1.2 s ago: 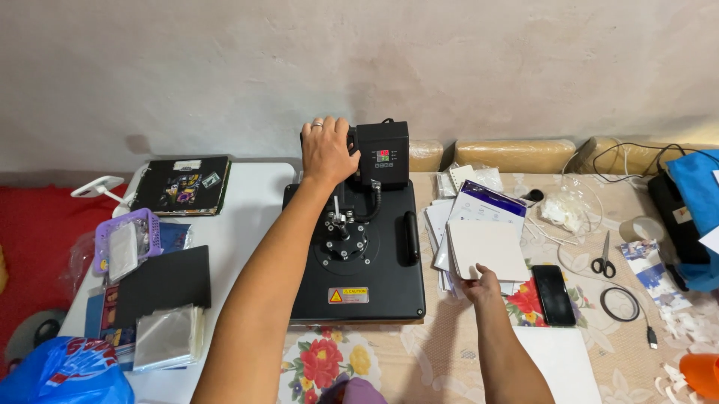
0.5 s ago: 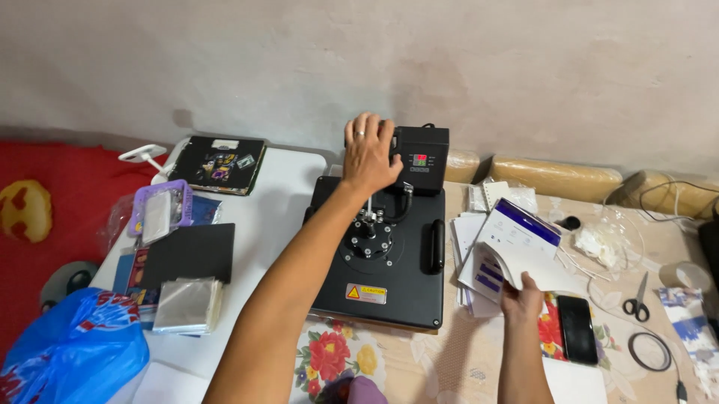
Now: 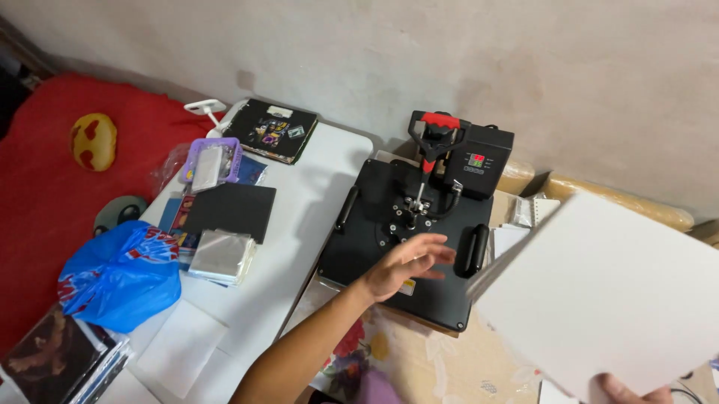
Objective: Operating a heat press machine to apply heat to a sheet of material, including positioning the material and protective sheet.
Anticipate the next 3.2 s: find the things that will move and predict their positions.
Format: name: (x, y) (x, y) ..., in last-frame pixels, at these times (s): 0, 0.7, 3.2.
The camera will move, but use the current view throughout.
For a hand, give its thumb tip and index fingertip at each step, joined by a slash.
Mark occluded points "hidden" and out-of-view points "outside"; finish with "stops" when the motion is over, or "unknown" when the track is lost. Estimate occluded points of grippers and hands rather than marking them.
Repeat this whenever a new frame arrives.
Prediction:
stack of white square sheets: (601, 294) (348, 370) (180, 227)
left hand: (432, 259)/(447, 241) (308, 376)/(330, 354) (172, 248)/(174, 247)
right hand: (597, 366)/(619, 339) (381, 328)/(375, 285) (329, 317)/(328, 312)

